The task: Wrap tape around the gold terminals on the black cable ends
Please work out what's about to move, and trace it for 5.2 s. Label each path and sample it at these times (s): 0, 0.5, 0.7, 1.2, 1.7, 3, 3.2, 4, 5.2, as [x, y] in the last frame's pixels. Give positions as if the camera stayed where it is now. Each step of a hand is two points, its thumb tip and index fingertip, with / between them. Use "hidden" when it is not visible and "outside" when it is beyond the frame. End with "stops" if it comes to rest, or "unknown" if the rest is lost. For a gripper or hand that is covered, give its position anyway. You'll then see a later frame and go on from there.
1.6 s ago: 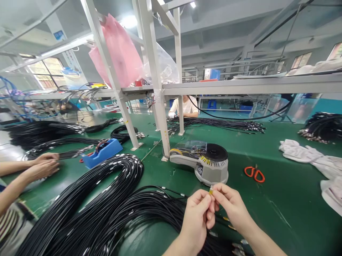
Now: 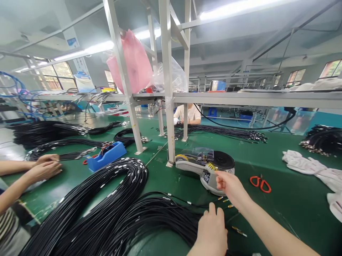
black cable with gold terminal: hidden hidden hidden [236, 211] [229, 205] [223, 202] [217, 194] [219, 200] hidden
yellow tape piece: hidden [230, 168] [249, 178] [248, 191] [233, 183] [224, 185] [223, 183] [219, 199] hidden
left hand: [225, 235]/[223, 215] outside/[240, 250] outside/[239, 252] [230, 221]/[231, 226] [231, 205]/[226, 210] [224, 200]/[220, 210] [218, 194]/[217, 202] [218, 202]/[224, 206] unknown
right hand: [217, 170]/[216, 172] [226, 170]/[225, 173] [252, 182]/[247, 183] [247, 201]/[243, 193] [232, 197]/[228, 185] [224, 204]/[221, 187] [226, 194]/[221, 184] [223, 201]/[225, 214] unknown

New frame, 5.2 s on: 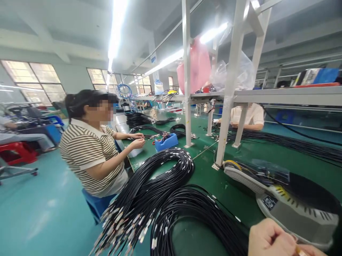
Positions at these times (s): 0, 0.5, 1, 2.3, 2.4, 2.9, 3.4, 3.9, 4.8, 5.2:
black cable with gold terminal: hidden hidden [295, 240] [302, 248] [305, 250] outside hidden hidden hidden hidden
yellow tape piece: hidden hidden [296, 240] [302, 247] [305, 249] hidden hidden hidden hidden hidden

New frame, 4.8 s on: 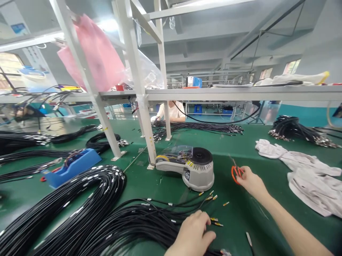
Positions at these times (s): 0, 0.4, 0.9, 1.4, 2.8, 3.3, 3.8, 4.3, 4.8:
orange-handled scissors: [237, 173] [207, 221] [210, 221] [213, 226] [213, 226] [212, 226] [231, 215] [259, 219] [259, 219]
left hand: [211, 235]/[212, 227] [211, 212]/[213, 210] [213, 223]/[215, 224] [216, 220]/[216, 222] [217, 223]/[217, 225] [218, 220]/[217, 224] [201, 207]/[199, 197] [207, 227]/[207, 217] [198, 247]/[196, 239]
right hand: [237, 178]/[239, 173] [214, 220]/[209, 209] [206, 198]/[207, 201] [217, 167]/[219, 171] [211, 161]/[214, 165] [212, 162]/[213, 166] [231, 206]/[226, 205] [258, 203]/[254, 199] [223, 215]/[220, 221]

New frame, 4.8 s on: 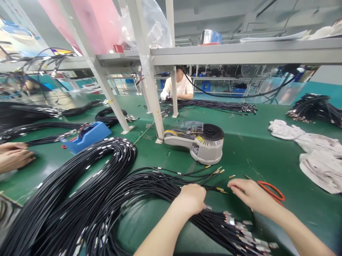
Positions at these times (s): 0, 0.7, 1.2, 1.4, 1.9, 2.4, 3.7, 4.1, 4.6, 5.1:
black cable with gold terminal: hidden [208, 180] [196, 165] [198, 167] [201, 170] [200, 171] [200, 167] [201, 170] [201, 171] [199, 169]
yellow tape piece: hidden [199, 139] [205, 152] [205, 170] [201, 171] [200, 171] hidden [201, 170] [201, 171] hidden
left hand: [206, 208]/[204, 202] [205, 184]/[207, 188] [198, 167]/[198, 169] [200, 170]/[199, 171] [201, 174]/[201, 175] [200, 174]/[202, 176] [198, 169]/[201, 170] [199, 172]/[203, 173] [198, 172]/[203, 174] [198, 166]/[196, 174]
right hand: [232, 186]/[228, 191] [201, 139]/[200, 142] [203, 150]/[208, 160] [204, 168]/[210, 179] [201, 171]/[206, 181] [202, 171]/[207, 181] [203, 171]/[206, 179] [203, 171]/[206, 181] [202, 171]/[205, 180] [200, 170]/[203, 179]

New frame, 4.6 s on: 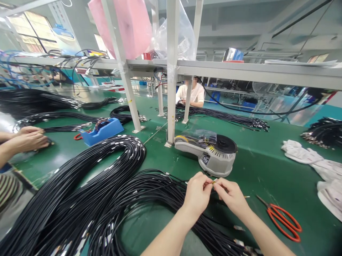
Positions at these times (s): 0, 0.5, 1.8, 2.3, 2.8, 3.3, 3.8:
left hand: [209, 184]/[215, 187] [211, 177]/[208, 185] [213, 180]/[211, 184] [219, 184]/[217, 194] [214, 188]/[213, 189] [222, 214]/[219, 203] [224, 222]/[221, 209]
right hand: [214, 183]/[216, 193] [212, 182]/[214, 192] [213, 178]/[213, 184] [215, 182]/[213, 182] [223, 175]/[217, 172] [214, 151]/[213, 155] [207, 144]/[209, 152]

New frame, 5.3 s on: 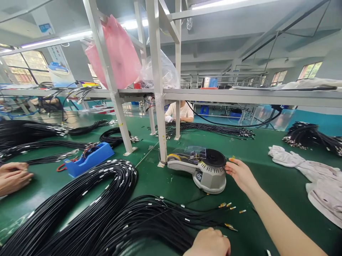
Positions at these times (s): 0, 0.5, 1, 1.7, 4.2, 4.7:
yellow tape piece: [231, 159] [237, 152] [204, 141] [223, 173] [243, 170] [224, 184]
left hand: outside/[229, 254] outside/[228, 255] outside/[228, 251] outside/[227, 252] [230, 235]/[229, 234] [217, 213]/[216, 216]
right hand: [226, 162]/[230, 159] [229, 159]/[233, 154] [206, 150]/[203, 144] [218, 180]/[220, 173] [241, 183]/[238, 169] [221, 193]/[219, 184]

